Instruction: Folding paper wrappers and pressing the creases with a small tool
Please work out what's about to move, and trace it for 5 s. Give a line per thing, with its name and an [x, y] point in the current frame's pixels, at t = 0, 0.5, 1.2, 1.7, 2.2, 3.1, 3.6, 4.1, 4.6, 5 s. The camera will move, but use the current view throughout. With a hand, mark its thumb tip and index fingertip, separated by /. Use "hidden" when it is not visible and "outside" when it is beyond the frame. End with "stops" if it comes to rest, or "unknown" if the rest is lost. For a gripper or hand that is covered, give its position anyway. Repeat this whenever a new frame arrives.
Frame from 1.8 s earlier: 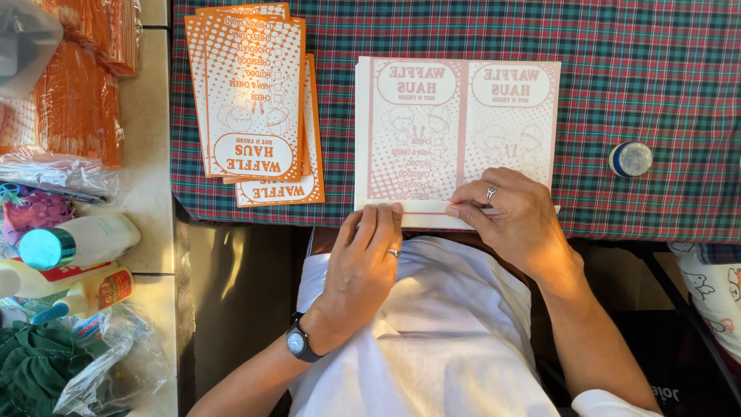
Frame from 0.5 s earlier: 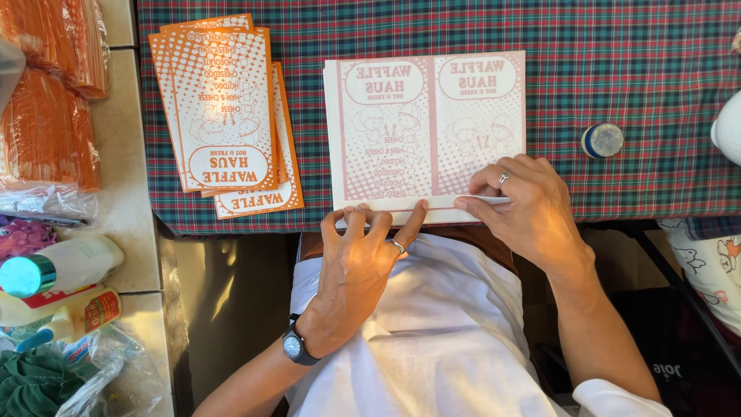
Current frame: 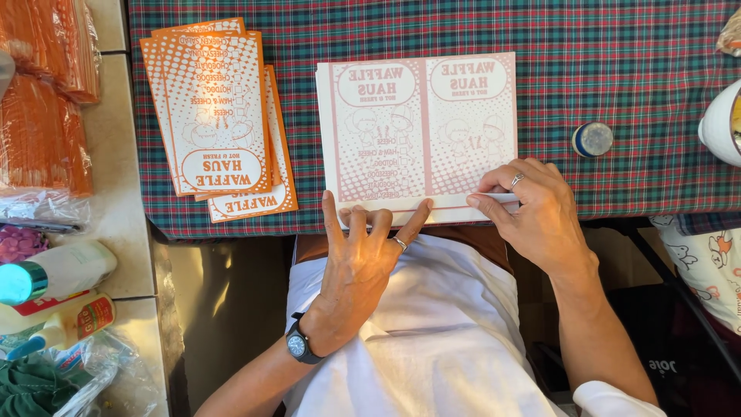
small round blue-lidded jar: [593, 139] [593, 139] [556, 158] [508, 202] [451, 210] [396, 215] [375, 207] [394, 214] [374, 217] [328, 201]
left hand: [366, 231]/[430, 199] [370, 228]/[434, 197] [375, 234]/[432, 199] [374, 231]/[428, 196] [370, 235]/[427, 198] [373, 235]/[383, 203] [396, 234]/[387, 202] [415, 225]/[402, 205] [396, 226]/[383, 207] [342, 209]/[336, 200]
right hand: [470, 195]/[478, 192] [486, 195]/[500, 181] [544, 167]/[567, 150] [490, 218]/[502, 191] [440, 221]/[446, 199] [387, 224]/[387, 204] [382, 201]/[383, 166] [412, 224]/[413, 209] stops

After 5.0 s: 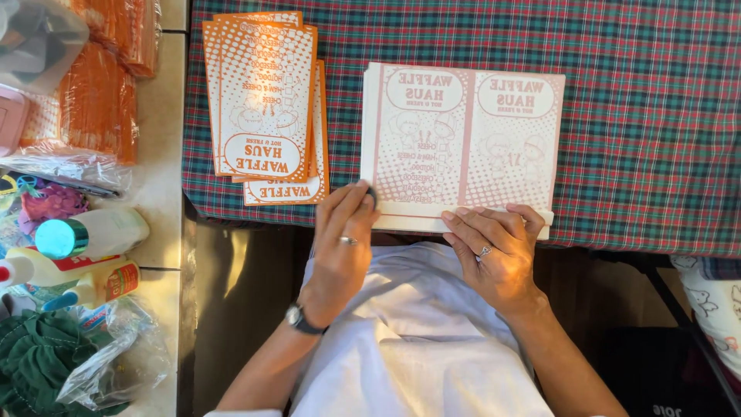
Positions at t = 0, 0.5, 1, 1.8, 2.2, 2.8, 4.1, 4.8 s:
orange and white Waffle Haus paper wrapper: [465, 144] [463, 142] [465, 145] [467, 147] [467, 147] [438, 145] [446, 123] [444, 124]
small round blue-lidded jar: [366, 197] [407, 221] [391, 221] [333, 156] stops
left hand: [378, 207]/[373, 198] [434, 232]/[427, 215] [427, 233]/[416, 211] [358, 206]/[370, 209] [361, 204]/[361, 209] [393, 219]/[402, 215] [488, 214]/[472, 214] [480, 209]/[471, 210]
right hand: [448, 229]/[446, 217] [445, 229]/[446, 218] [449, 230]/[447, 218] [445, 234]/[448, 218] [435, 217]/[444, 216] [476, 204]/[475, 205] [508, 222]/[516, 209] [512, 212]/[516, 216]

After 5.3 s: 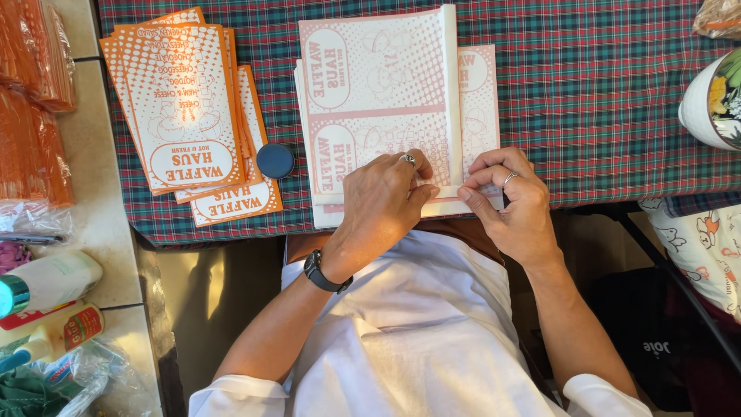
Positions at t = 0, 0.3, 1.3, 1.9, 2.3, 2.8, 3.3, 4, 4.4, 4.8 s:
small round blue-lidded jar: [276, 160] [276, 160] [276, 160] [276, 160] [276, 160] [276, 160] [276, 160] [276, 160] [358, 202] [297, 206]
left hand: [428, 187]/[425, 179] [430, 188]/[425, 175] [396, 201]/[383, 192] [346, 194]/[326, 202] [345, 192]/[323, 202] [338, 192]/[321, 207] [344, 208]/[351, 207] [323, 197]/[324, 190] [361, 209]/[369, 184] [319, 214]/[319, 189]
right hand: [459, 187]/[467, 190] [459, 189]/[466, 189] [440, 220]/[421, 203] [428, 218]/[413, 201] [433, 215]/[412, 201] [437, 214]/[413, 200] [436, 217]/[412, 198] [426, 218]/[397, 206] stops

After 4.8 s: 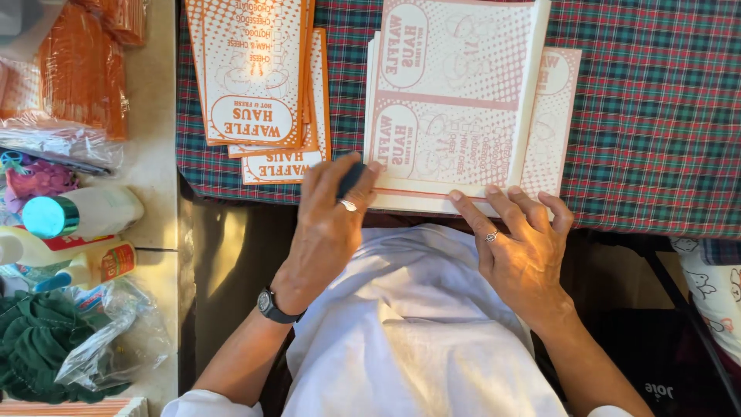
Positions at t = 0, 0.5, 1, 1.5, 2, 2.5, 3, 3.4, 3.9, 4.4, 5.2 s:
orange and white Waffle Haus paper wrapper: [454, 97] [457, 97] [457, 93] [453, 95] [453, 97] [457, 95] [455, 97] [456, 94] [441, 119] [440, 114] [399, 196]
small round blue-lidded jar: [348, 180] [351, 170] [330, 162] [328, 170] [345, 179] [468, 200] [547, 204] [541, 204] [527, 143] [620, 70] [631, 71]
left hand: [372, 191]/[379, 165] [374, 180]/[371, 153] [355, 167]/[347, 142] [356, 175]/[350, 153] [376, 183]/[368, 170] [480, 228]/[467, 188] [457, 217]/[446, 188] [454, 213]/[446, 188] [481, 232]/[485, 215] [493, 211]/[486, 216] [476, 176]/[480, 128]
right hand: [481, 215]/[455, 199] [508, 220]/[485, 186] [524, 230]/[502, 185] [526, 227]/[500, 187] [526, 230]/[502, 192] [467, 231]/[474, 192] [520, 211]/[543, 203] [512, 205]/[528, 192] [493, 143]/[518, 133] [606, 70]/[613, 63] [491, 208]/[489, 190]

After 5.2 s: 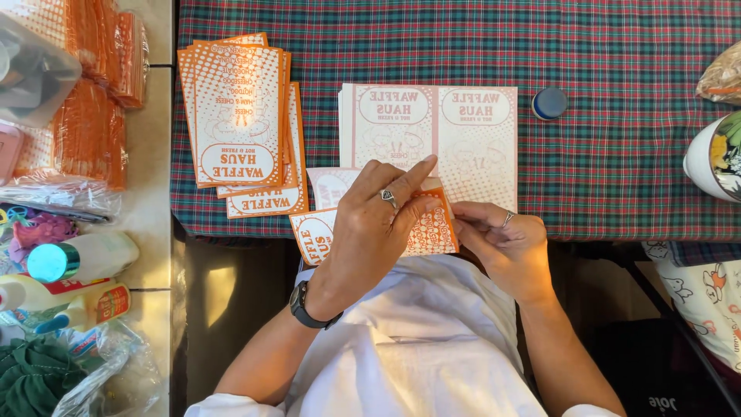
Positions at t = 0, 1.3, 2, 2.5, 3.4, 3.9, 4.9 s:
orange and white Waffle Haus paper wrapper: [373, 220] [382, 234] [384, 236] [443, 127] [429, 155] stops
left hand: [434, 197]/[430, 157] [409, 201]/[405, 190] [409, 204]/[407, 200] [439, 222]/[467, 216] [406, 222]/[405, 222] [408, 214]/[407, 217] [404, 214]/[415, 192]
right hand: [457, 226]/[453, 210] [448, 248]/[454, 248] [444, 253]/[457, 227] [523, 198]/[526, 197] [456, 219]/[454, 223] [456, 222]/[455, 223] [543, 121]/[559, 111]

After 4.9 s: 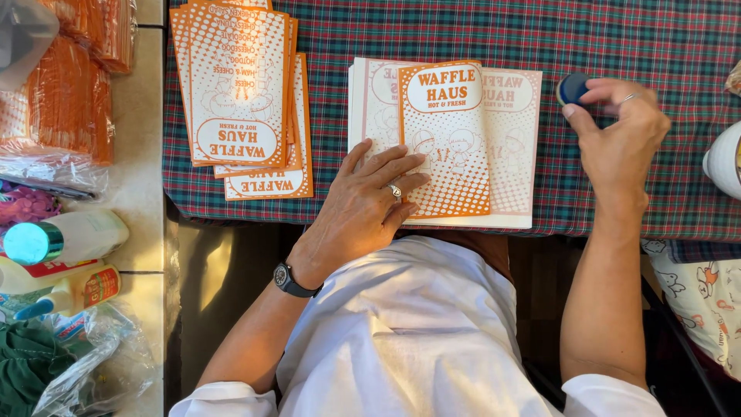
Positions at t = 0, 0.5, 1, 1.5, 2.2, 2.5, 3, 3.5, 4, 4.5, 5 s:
orange and white Waffle Haus paper wrapper: [443, 140] [442, 140] [444, 139] [442, 138] [438, 142] [442, 141] [441, 140] [439, 142] [430, 157] [370, 148] [246, 82]
small round blue-lidded jar: [574, 90] [493, 171] [497, 198] [492, 199] [470, 148] [456, 211] [490, 202] [471, 141] [619, 181] [612, 180] [619, 174]
left hand: [415, 202]/[427, 179] [414, 209]/[428, 180] [417, 209]/[427, 178] [408, 212]/[445, 201] [415, 207]/[445, 200] [415, 212]/[420, 172] [420, 212]/[423, 173] [417, 211]/[421, 173] [443, 256]/[421, 198] [337, 166]/[337, 142] [296, 76]/[199, 47]
right hand: [564, 108]/[584, 98] [476, 180]/[485, 156] [471, 205]/[488, 185] [469, 208]/[483, 189] [451, 154]/[462, 137] [434, 221]/[444, 201] [462, 208]/[477, 189] [444, 145]/[457, 130] [601, 183]/[621, 155] [585, 170]/[616, 151] [591, 166]/[617, 148]

